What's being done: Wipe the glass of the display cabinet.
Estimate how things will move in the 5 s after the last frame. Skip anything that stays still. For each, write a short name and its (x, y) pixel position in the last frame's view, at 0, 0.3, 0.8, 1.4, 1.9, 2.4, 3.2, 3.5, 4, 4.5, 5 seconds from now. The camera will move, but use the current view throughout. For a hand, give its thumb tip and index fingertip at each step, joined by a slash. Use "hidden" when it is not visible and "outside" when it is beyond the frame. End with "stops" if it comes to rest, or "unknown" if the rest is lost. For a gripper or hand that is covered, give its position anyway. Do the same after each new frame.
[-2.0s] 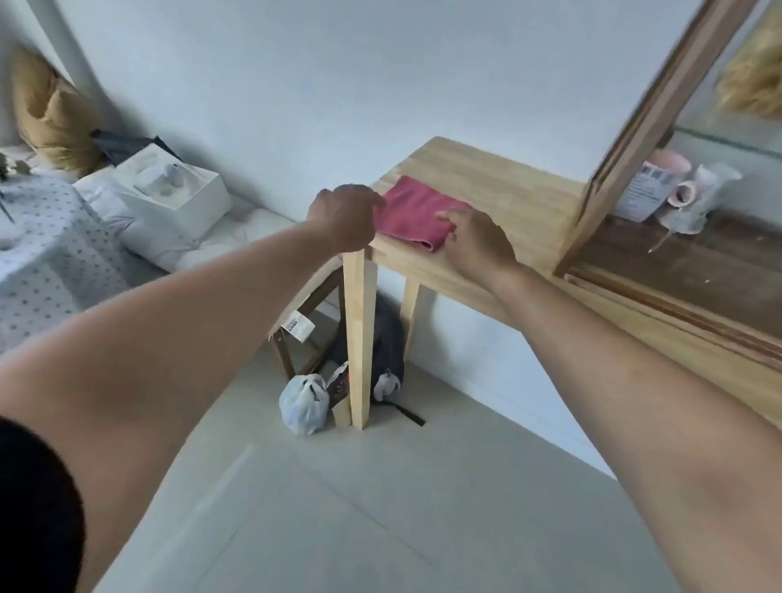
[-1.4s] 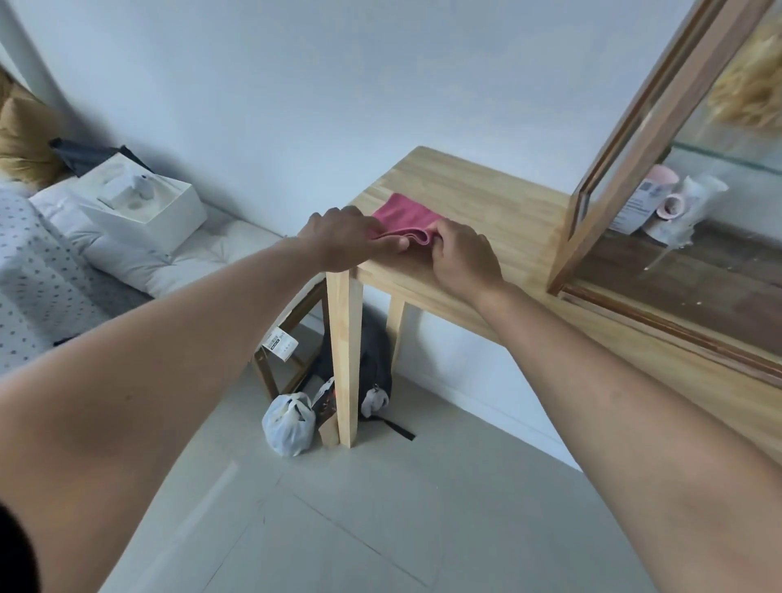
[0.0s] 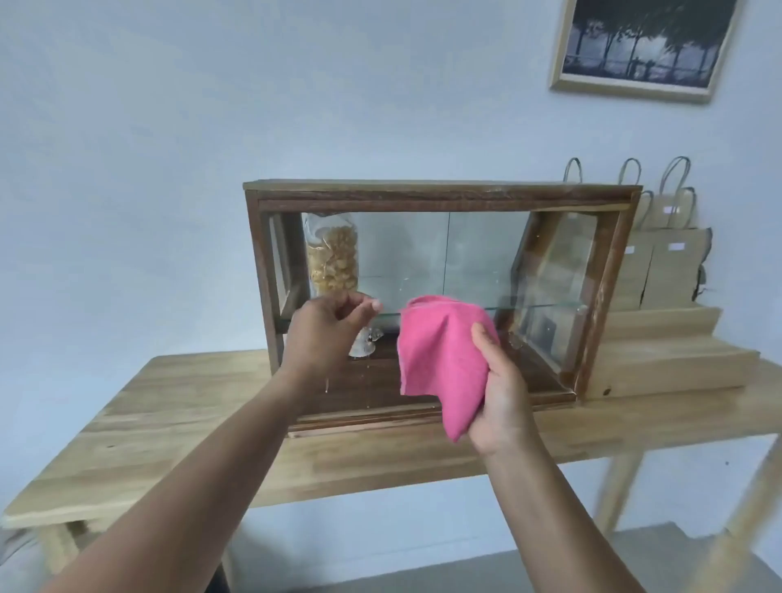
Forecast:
pink cloth: (445, 355) (484, 257) (394, 243) (308, 311) (314, 262) (329, 403) (335, 391) (390, 304) (397, 281) (380, 268) (305, 373)
left hand: (381, 302)/(376, 310) (280, 228)/(248, 197) (250, 228)/(257, 210) (263, 229)/(254, 199) (264, 226)/(264, 208) (294, 283)/(286, 282) (259, 271)/(272, 280) (260, 270)/(281, 276) (260, 270)/(280, 279) (260, 269)/(278, 274) (254, 275)/(280, 277)
right hand: (470, 323)/(449, 317) (481, 251)/(498, 225) (373, 264)/(384, 224) (297, 340)/(283, 304) (292, 291)/(290, 249) (329, 420)/(311, 407) (351, 400)/(324, 383) (402, 325)/(390, 291) (394, 298)/(394, 267) (373, 282)/(389, 253) (321, 379)/(308, 372)

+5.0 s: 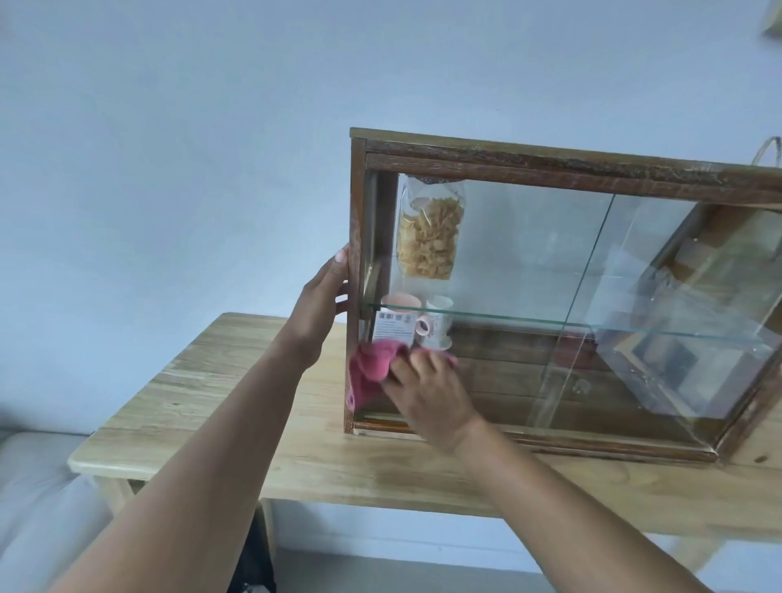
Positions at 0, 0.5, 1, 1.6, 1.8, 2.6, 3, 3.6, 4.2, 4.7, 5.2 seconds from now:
pink cloth: (381, 369) (401, 204) (552, 230) (490, 342) (506, 255) (551, 310) (537, 285) (430, 295) (402, 296) (417, 218) (401, 403)
left hand: (343, 248)/(369, 253) (347, 250)/(369, 260) (352, 239)/(362, 240) (357, 240)/(356, 241) (356, 241)/(356, 242) (357, 239)/(363, 243) (353, 241)/(357, 242) (354, 241)/(366, 245) (350, 240)/(373, 251) (343, 248)/(372, 256) (360, 246)/(366, 240)
right hand: (398, 380)/(384, 369) (396, 224)/(399, 183) (557, 249)/(567, 223) (486, 357)/(491, 334) (511, 261)/(513, 232) (566, 271)/(553, 290) (531, 277)/(537, 255) (416, 326)/(402, 286) (398, 318)/(376, 285) (418, 236)/(405, 197) (386, 425)/(369, 402)

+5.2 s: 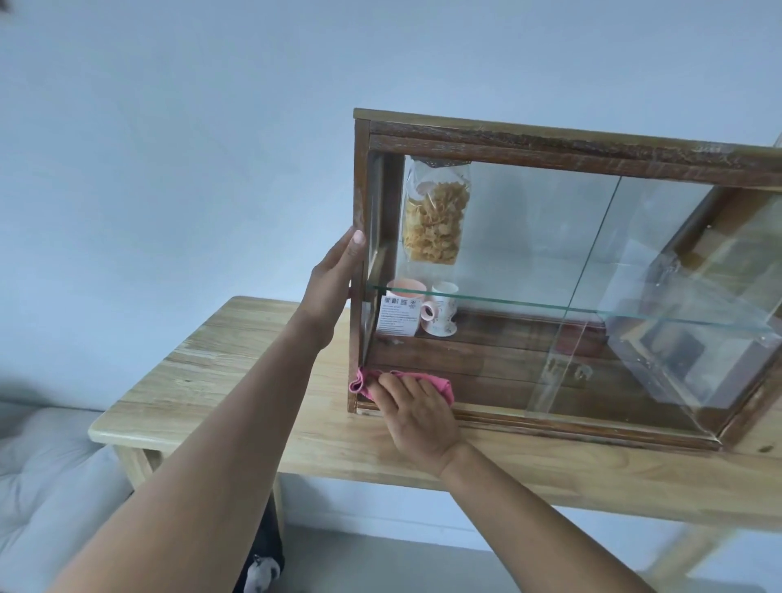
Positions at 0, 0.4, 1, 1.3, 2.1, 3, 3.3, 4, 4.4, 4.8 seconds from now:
pink cloth: (403, 384) (482, 397) (435, 306) (492, 380) (505, 244) (435, 354) (513, 234) (669, 213) outside (741, 387)
left hand: (363, 228)/(371, 223) (388, 237)/(371, 244) (351, 218)/(362, 234) (352, 218)/(360, 230) (389, 198)/(361, 142) (371, 193)/(363, 135) (374, 192)/(363, 132) (582, 171)/(611, 97) (645, 194)/(650, 123) (633, 210)/(626, 143)
right hand: (388, 404)/(373, 382) (489, 407)/(468, 390) (447, 320)/(434, 296) (493, 386)/(478, 372) (496, 260)/(509, 220) (428, 374)/(407, 343) (499, 250)/(517, 204) (615, 242)/(654, 187) outside (688, 402)/(744, 378)

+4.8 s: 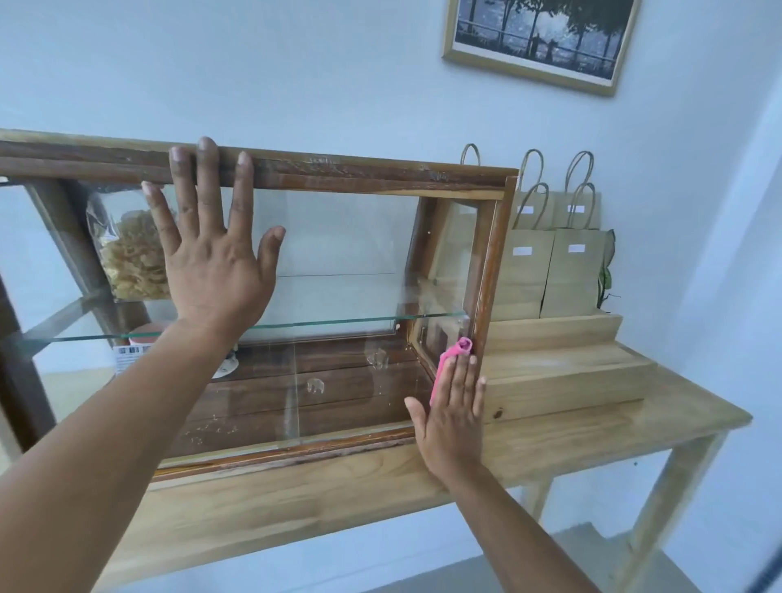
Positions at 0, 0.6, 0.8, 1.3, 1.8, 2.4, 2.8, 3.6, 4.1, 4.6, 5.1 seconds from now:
pink cloth: (451, 367) (388, 374) (425, 287) (327, 402) (417, 407) (352, 386) (375, 274) (332, 294) (403, 311) (425, 290) (343, 235)
right hand: (413, 391)/(456, 358) (368, 422)/(358, 376) (400, 317)/(426, 268) (317, 437)/(290, 408) (427, 426)/(388, 414) (346, 416)/(324, 386) (357, 299)/(374, 248) (329, 321)/(330, 270) (424, 287)/(423, 276) (414, 292)/(433, 263) (356, 264)/(342, 227)

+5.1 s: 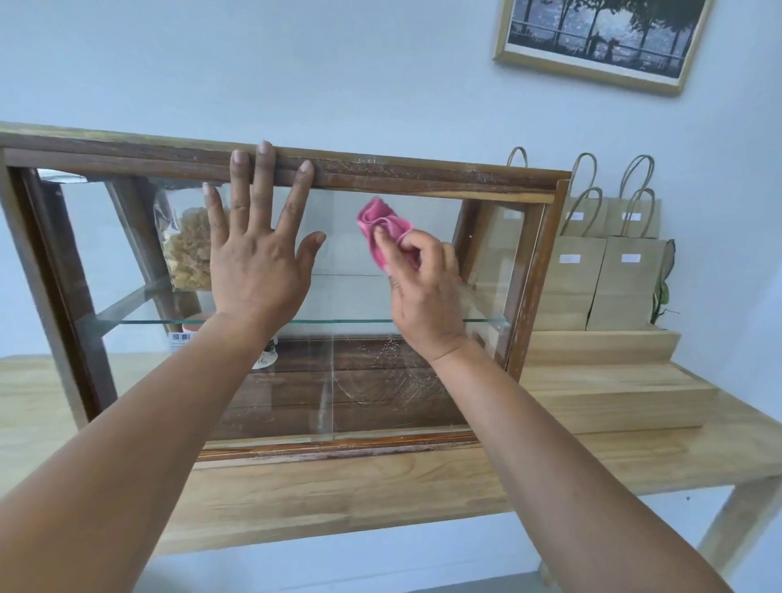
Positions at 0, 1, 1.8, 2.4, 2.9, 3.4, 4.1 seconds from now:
pink cloth: (387, 235) (362, 426) (451, 264) (414, 429) (511, 340) (469, 295) (408, 416)
left hand: (316, 226)/(295, 163) (310, 227)/(298, 164) (328, 224)/(303, 161) (329, 224)/(302, 164) (329, 226)/(303, 163) (329, 226)/(303, 163) (320, 233)/(309, 173)
right hand: (399, 264)/(386, 227) (371, 446)/(340, 436) (461, 270)/(445, 240) (424, 439)/(391, 428) (537, 328)/(522, 306) (481, 285)/(478, 278) (426, 414)/(420, 402)

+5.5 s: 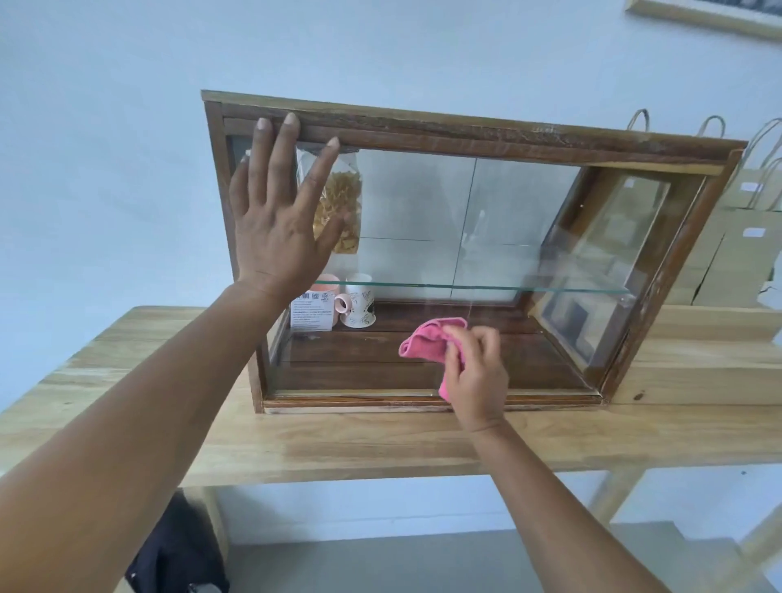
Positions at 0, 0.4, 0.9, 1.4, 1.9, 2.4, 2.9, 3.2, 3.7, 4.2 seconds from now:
pink cloth: (435, 345) (375, 364) (261, 366) (281, 419) (398, 283) (272, 323) (241, 196) (265, 361) (280, 402) (395, 394)
left hand: (337, 205)/(322, 142) (248, 226)/(186, 167) (252, 250)/(212, 180) (244, 247)/(214, 188) (230, 211)/(226, 178) (228, 213)/(226, 174) (209, 198)/(232, 178) (230, 232)/(233, 206) (233, 271)/(236, 254) (227, 273)/(205, 253)
right hand: (455, 341)/(449, 329) (392, 366)/(391, 358) (274, 366)/(268, 362) (298, 400)/(285, 390) (395, 281)/(425, 247) (286, 311)/(283, 288) (254, 202)/(253, 177) (274, 350)/(267, 337) (293, 414)/(287, 393) (397, 398)/(394, 379)

